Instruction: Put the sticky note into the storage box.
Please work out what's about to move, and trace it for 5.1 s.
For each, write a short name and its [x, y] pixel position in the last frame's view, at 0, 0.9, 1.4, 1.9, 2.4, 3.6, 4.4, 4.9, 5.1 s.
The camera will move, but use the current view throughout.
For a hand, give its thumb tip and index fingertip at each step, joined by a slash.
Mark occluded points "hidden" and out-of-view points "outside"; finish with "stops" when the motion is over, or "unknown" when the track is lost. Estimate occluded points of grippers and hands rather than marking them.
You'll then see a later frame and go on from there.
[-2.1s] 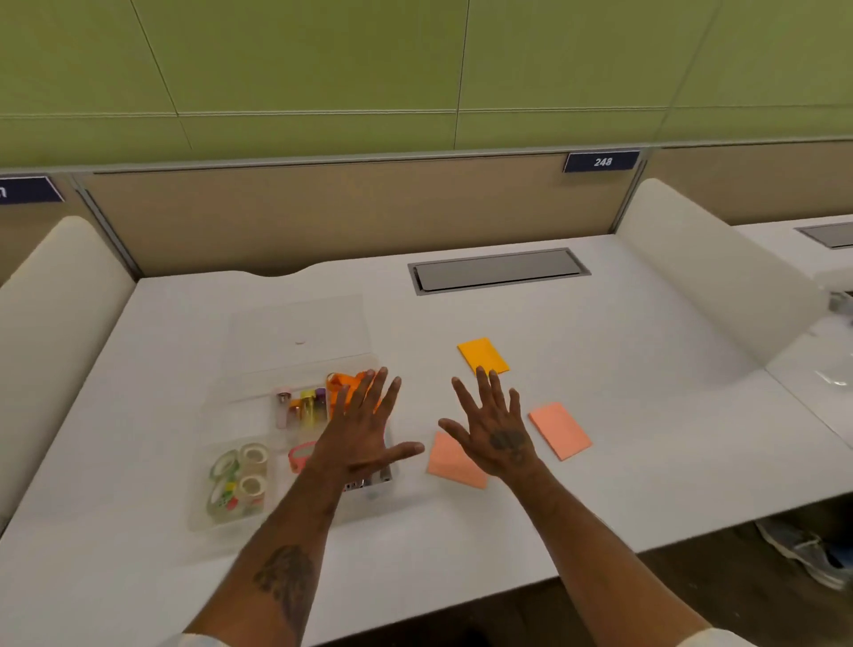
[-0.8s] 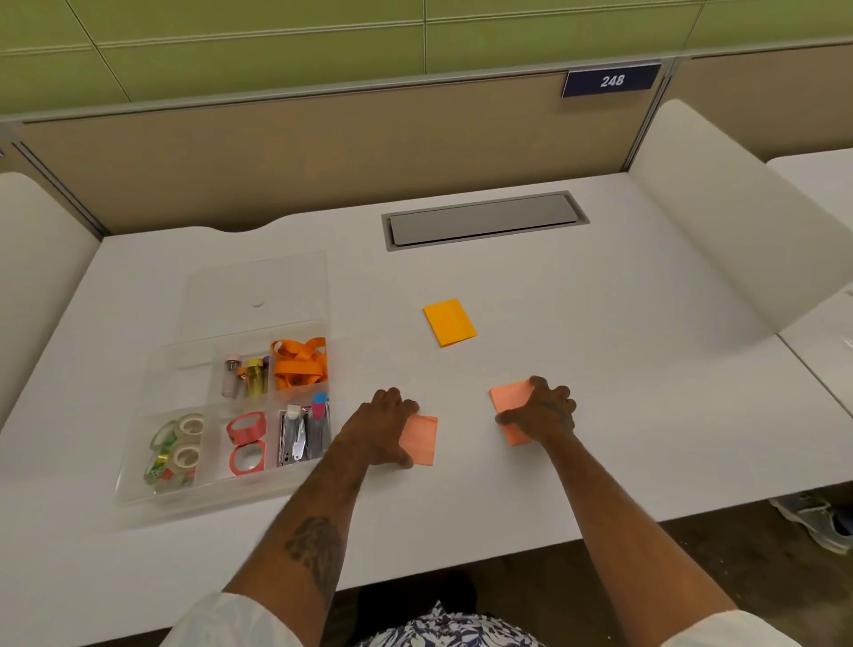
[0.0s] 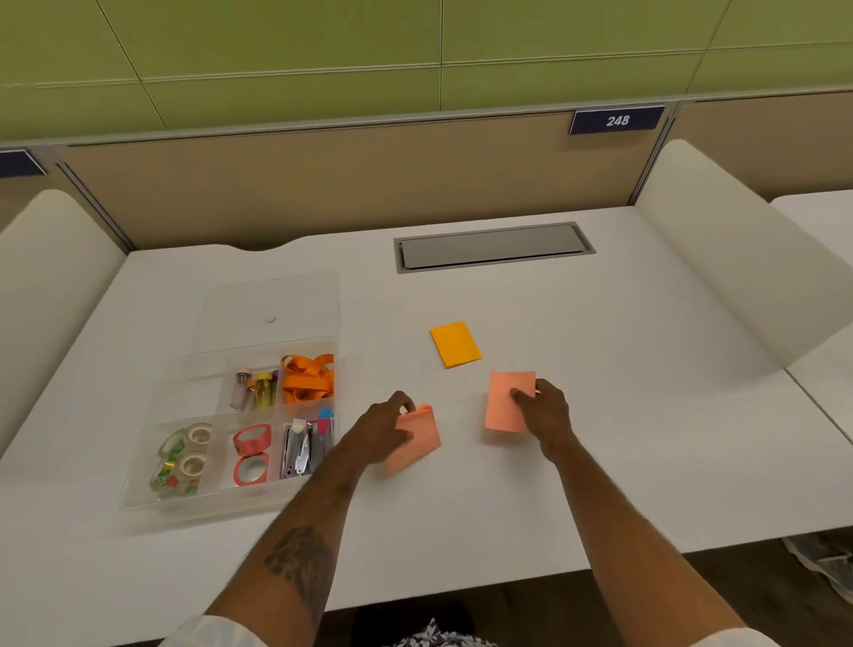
pink sticky note pad: [412, 439] [184, 380] [140, 387] [140, 386] [184, 371] [205, 400] stops
pink sticky note pad: [509, 402] [280, 350] [180, 362] [178, 400] [174, 410] hidden hidden hidden hidden
left hand: [409, 434]/[410, 409] [144, 372]/[156, 385] [94, 380]/[106, 392] [95, 380]/[107, 391] [156, 365]/[160, 377] [174, 399]/[156, 353] [341, 362]/[324, 324] [346, 369]/[328, 336] [346, 368]/[328, 336]
right hand: [517, 389]/[523, 386] [292, 331]/[304, 319] [208, 350]/[209, 343] [196, 389]/[207, 372] [188, 347]/[190, 341] [203, 361]/[231, 323] [411, 345]/[434, 324] [447, 354]/[471, 340] [447, 361]/[475, 348]

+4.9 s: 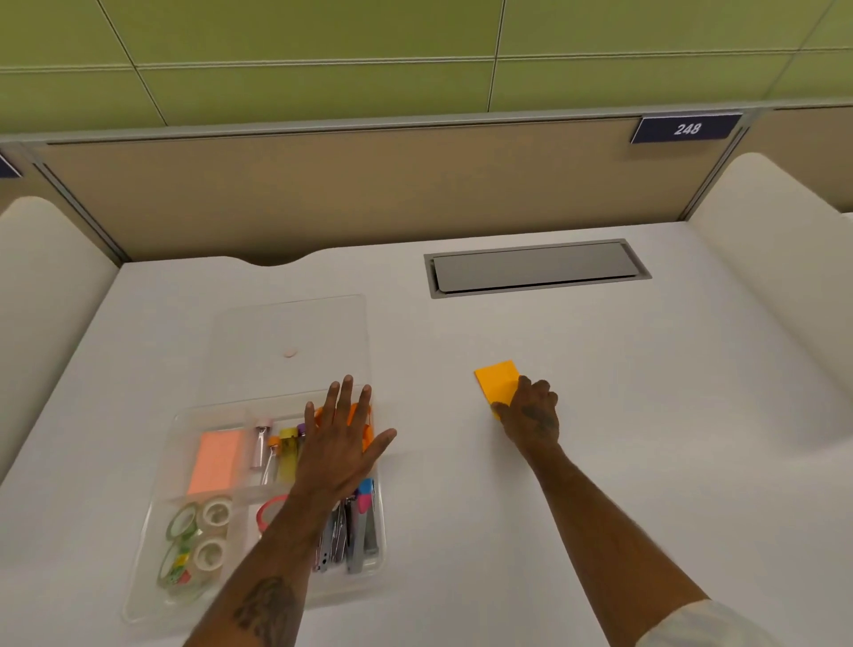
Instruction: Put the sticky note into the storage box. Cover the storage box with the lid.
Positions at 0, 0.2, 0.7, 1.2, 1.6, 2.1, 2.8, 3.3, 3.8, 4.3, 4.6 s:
yellow-orange sticky note pad: [501, 387] [503, 393] [506, 393] [438, 372] [292, 388] [201, 435] [217, 459] stops
clear plastic lid: [289, 352] [289, 352] [289, 352] [289, 352] [289, 352] [289, 352] [289, 352] [289, 352] [289, 352] [285, 350] [268, 321]
left hand: [389, 432]/[362, 386] [389, 432]/[362, 385] [388, 432]/[361, 385] [328, 450]/[302, 394] [195, 488]/[160, 433] [193, 490]/[160, 440] [181, 480]/[141, 426] [188, 402]/[161, 350] [228, 351]/[206, 330] [202, 313]/[194, 324] [116, 285]/[152, 295]
right hand: [498, 405]/[524, 387] [497, 412]/[527, 395] [500, 407]/[521, 393] [451, 378]/[465, 355] [303, 368]/[306, 373] [214, 414]/[216, 408] [215, 418]/[228, 377] [269, 373]/[300, 324] [314, 346]/[342, 323] [342, 307]/[366, 318] [367, 278]/[366, 303]

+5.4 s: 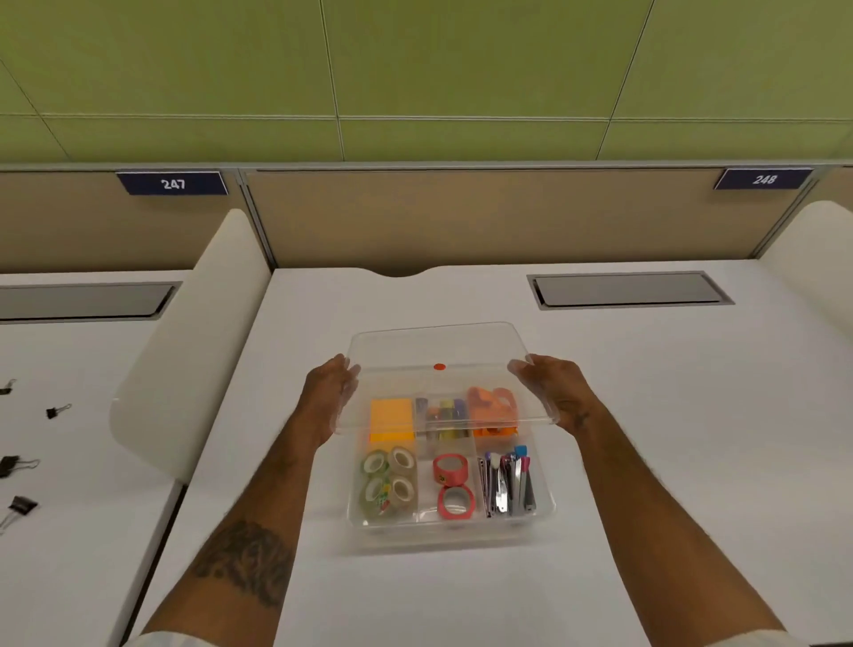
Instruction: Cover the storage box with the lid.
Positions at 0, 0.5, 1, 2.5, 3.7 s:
clear plastic lid: [439, 372] [443, 434] [444, 439] stops
left hand: [351, 369]/[353, 361] [358, 432]/[348, 405] [358, 446]/[345, 423] [345, 403]/[351, 433] [361, 364]/[352, 379]
right hand: [513, 366]/[517, 365] [530, 428]/[535, 415] [532, 432]/[536, 420] [538, 401]/[528, 428] [521, 358]/[522, 374]

